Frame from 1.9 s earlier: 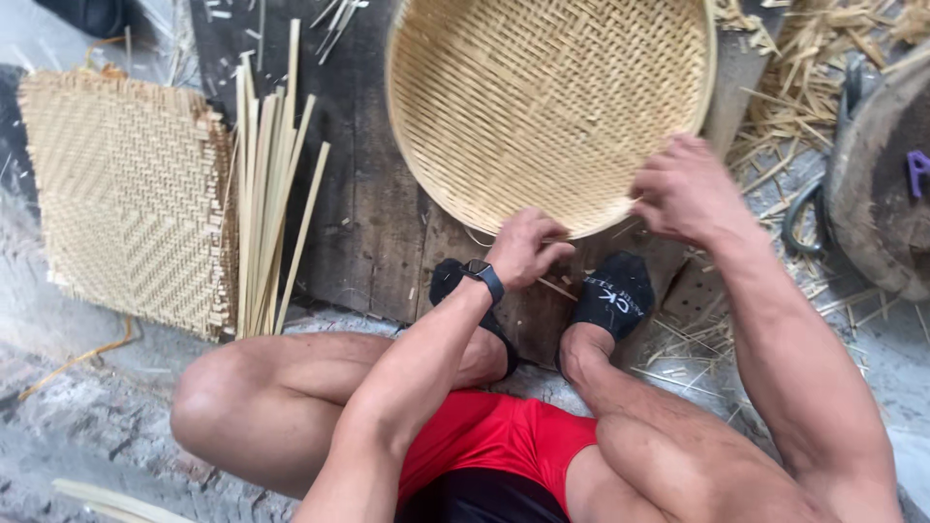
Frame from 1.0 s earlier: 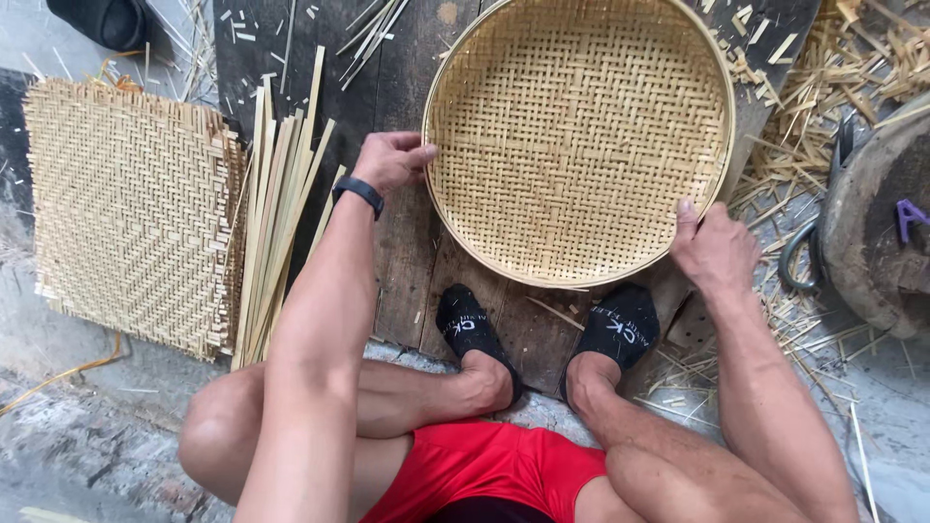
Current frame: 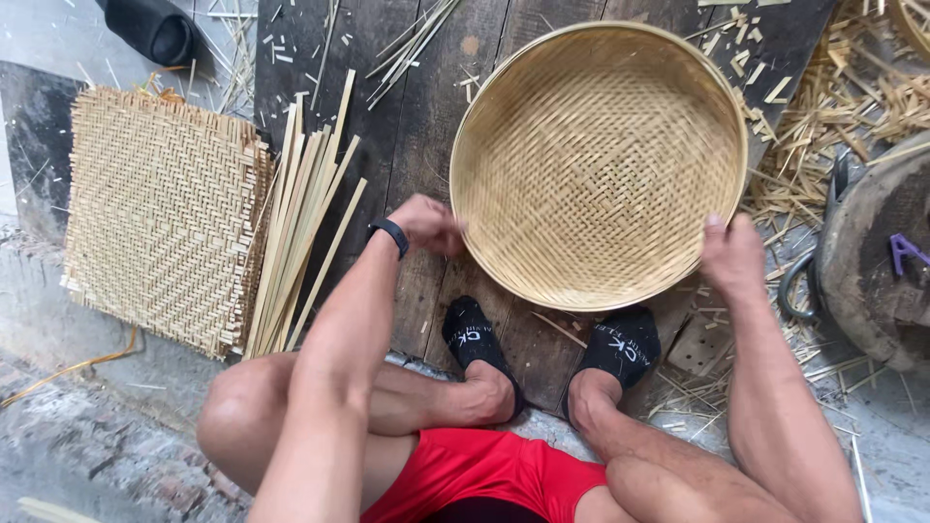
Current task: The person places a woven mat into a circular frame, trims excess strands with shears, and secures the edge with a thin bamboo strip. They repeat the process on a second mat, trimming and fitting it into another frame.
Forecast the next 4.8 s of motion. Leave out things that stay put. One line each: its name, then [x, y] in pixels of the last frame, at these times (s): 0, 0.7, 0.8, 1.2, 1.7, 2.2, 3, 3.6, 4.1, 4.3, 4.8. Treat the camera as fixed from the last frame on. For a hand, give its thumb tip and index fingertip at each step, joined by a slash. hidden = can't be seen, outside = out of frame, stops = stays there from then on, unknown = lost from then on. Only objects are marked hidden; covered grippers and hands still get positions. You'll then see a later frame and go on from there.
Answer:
round woven bamboo tray: [599, 167] [603, 163] [618, 157] [625, 173] [615, 173] [739, 81] outside [622, 138] [600, 184] stops
left hand: [467, 226]/[457, 226] [456, 164]/[445, 168] [460, 173]/[446, 175] [461, 181]/[445, 182] [437, 157]/[450, 161] [470, 132]/[463, 76] [688, 318]/[711, 231] [428, 146]/[453, 122] [448, 167]/[445, 155] [462, 147]/[462, 142] [441, 141]/[459, 154]
right hand: [718, 209]/[724, 220] [718, 219]/[723, 229] [739, 213]/[729, 231] [760, 222]/[730, 235] [709, 227]/[710, 220] [905, 223]/outside [728, 281]/[719, 257] [715, 250]/[699, 240] [657, 270]/[656, 268] stops

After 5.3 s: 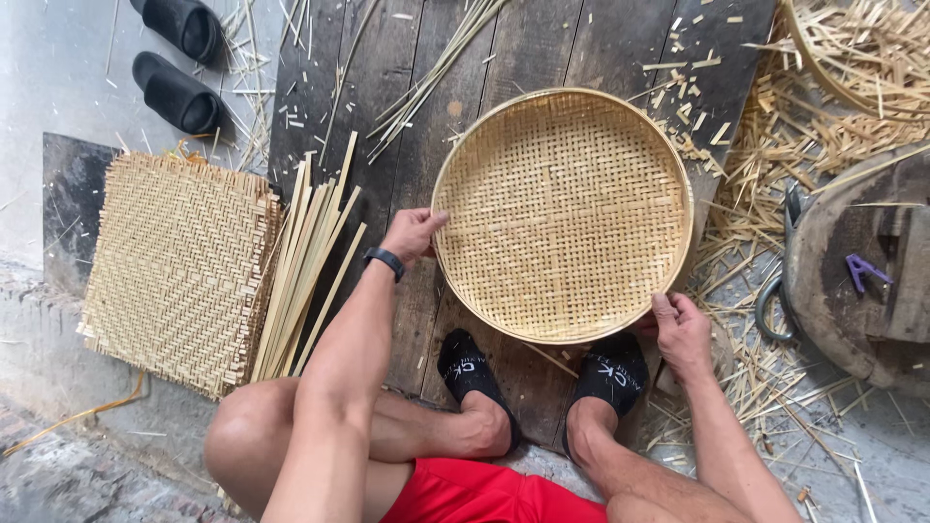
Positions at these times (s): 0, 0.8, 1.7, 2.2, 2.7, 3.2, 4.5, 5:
round woven bamboo tray: [562, 215] hidden outside stops
purple plastic clip: [865, 272] [865, 272] [742, 343] [753, 350] stops
round wooden mold: [879, 273] [879, 273] [879, 273] outside [776, 237] [610, 196] [625, 167] [625, 167]
square woven bamboo mat: [177, 273] [177, 273] [177, 273] [177, 273] [177, 273] [177, 273] outside [477, 175]
left hand: [445, 209]/[452, 218] [533, 45]/[547, 54] [523, 266]/[527, 265] [542, 269]/[549, 270] [540, 177]/[569, 182] [466, 172]/[478, 196] outside [425, 310]/[441, 288]
right hand: [657, 296]/[648, 301] [670, 304]/[660, 302] [736, 346]/[752, 345] [866, 293]/[916, 286] outside/[923, 297] [722, 197]/[707, 203] [653, 356]/[657, 357] [829, 279]/[733, 259]

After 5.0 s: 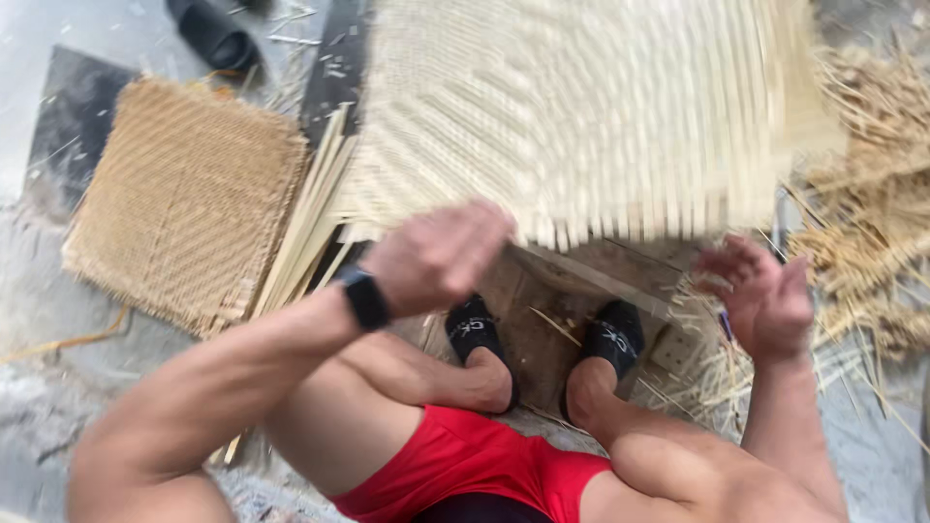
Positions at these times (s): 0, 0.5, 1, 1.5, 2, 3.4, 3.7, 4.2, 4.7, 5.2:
square woven bamboo mat: [567, 109] [611, 190] [621, 178] [715, 198] [614, 195] [633, 208] [623, 198] stops
bamboo hoop frame: hidden hidden hidden hidden hidden outside outside [710, 132] [657, 145] [670, 212]
left hand: [483, 237]/[504, 217] [498, 180]/[464, 144] [492, 166]/[477, 160] [609, 289]/[613, 287] [488, 170]/[453, 122] [642, 310]/[628, 226] [639, 171]/[688, 182] [480, 95]/[510, 106] [440, 91]/[459, 125] [477, 128]/[495, 170]
right hand: [805, 256]/[728, 239] [708, 260]/[711, 252] [588, 257]/[617, 206] [589, 268]/[619, 217] [574, 267]/[601, 214] outside [770, 364]/[814, 338] outside/[900, 184] [902, 212]/[838, 199] [902, 150]/[865, 190]

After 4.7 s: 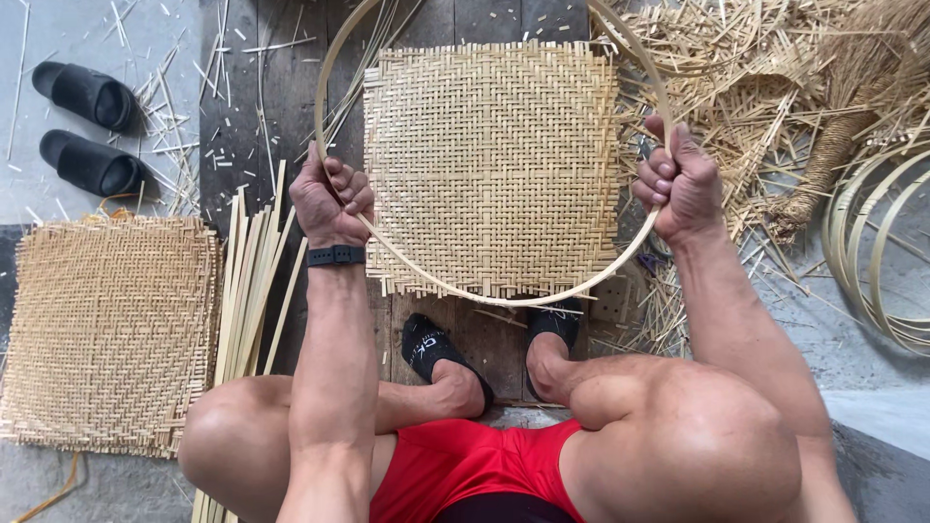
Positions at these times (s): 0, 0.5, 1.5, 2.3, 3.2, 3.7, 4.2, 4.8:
square woven bamboo mat: [490, 170] [490, 170] [490, 170] [490, 170] [490, 170] [490, 170] [492, 194] [493, 186]
bamboo hoop frame: [494, 128] [523, 178] [500, 151] [496, 187] [493, 180] [497, 190] [497, 194] [498, 182]
left hand: [303, 142]/[329, 166] [345, 163]/[372, 192] [346, 186]/[355, 168] [386, 204]/[376, 196] [391, 205]/[381, 193] [390, 209]/[384, 200] [487, 301]/[486, 221] [441, 289]/[459, 285]
right hand: [690, 118]/[649, 124] [661, 71]/[654, 110] [619, 159]/[625, 144] [610, 184]/[606, 180] [602, 176]/[604, 172] [600, 179]/[603, 176] [518, 297]/[485, 249] [495, 308]/[482, 239]

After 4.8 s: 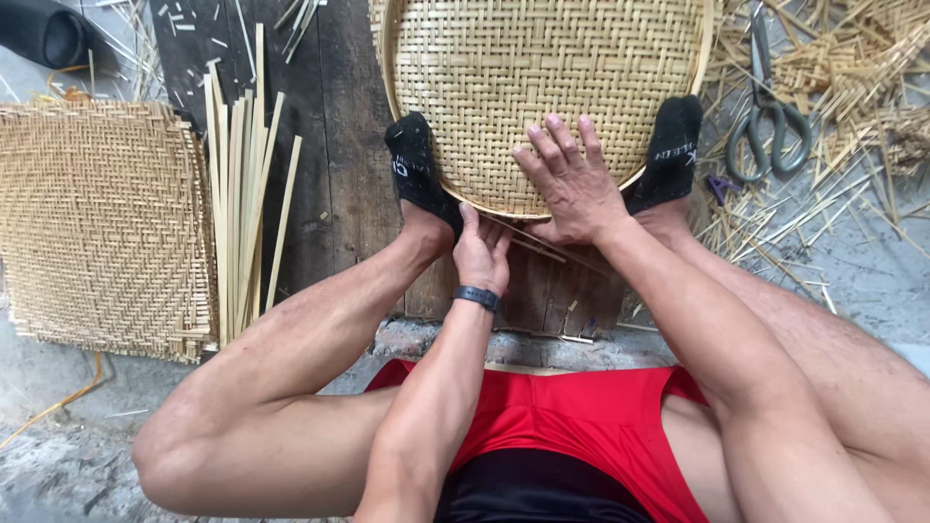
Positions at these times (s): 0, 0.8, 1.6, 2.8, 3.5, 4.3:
square woven bamboo mat: [543, 73] [542, 63] [542, 75] [547, 48] [554, 81] [545, 74]
bamboo hoop frame: [546, 61] [543, 49] [545, 67] [544, 74] [549, 102] [545, 95]
left hand: [463, 201]/[485, 195] [482, 195]/[485, 187] [473, 206]/[504, 212] outside outside outside
right hand: [527, 228]/[519, 144] [536, 228]/[517, 149] [523, 228]/[523, 159] outside outside outside

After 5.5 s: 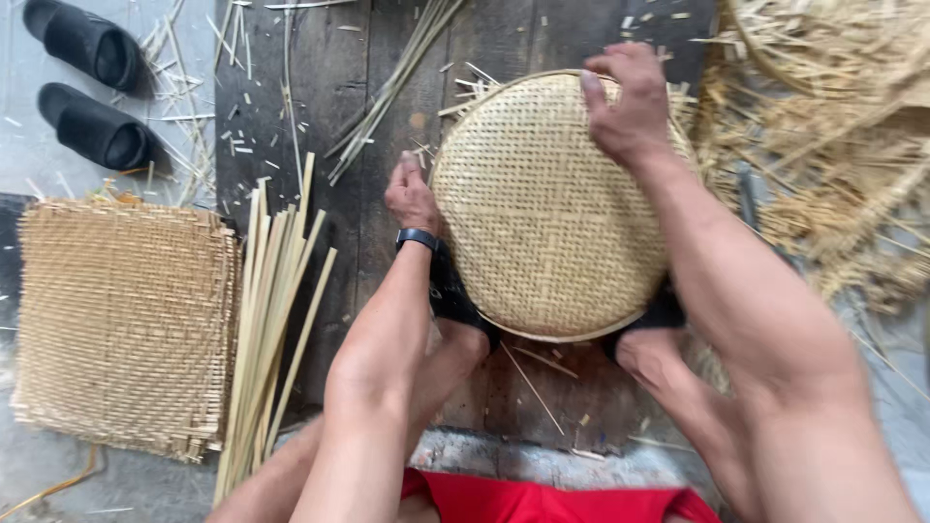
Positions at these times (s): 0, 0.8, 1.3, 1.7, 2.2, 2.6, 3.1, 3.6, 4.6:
square woven bamboo mat: [552, 203] [556, 196] [558, 188] [555, 182] [549, 212] [587, 153] [565, 251] [557, 254] [555, 264]
bamboo hoop frame: [559, 206] [556, 199] [557, 193] [555, 185] [548, 214] [590, 145] [566, 248] [559, 248] [557, 259]
left hand: [407, 131]/[412, 132] [489, 301]/[533, 305] [497, 298]/[538, 279] [504, 285]/[533, 289] [409, 160]/[432, 182] [369, 167]/[403, 146] [465, 220]/[459, 202] [467, 226]/[442, 223] [615, 193]/[609, 147]
right hand: [573, 66]/[579, 55] [849, 380]/[845, 348] [929, 452]/[912, 432] outside/[913, 447] [711, 164]/[682, 183] [878, 192]/[764, 163] [698, 213]/[692, 193] [640, 240]/[673, 225] [628, 230]/[663, 223]

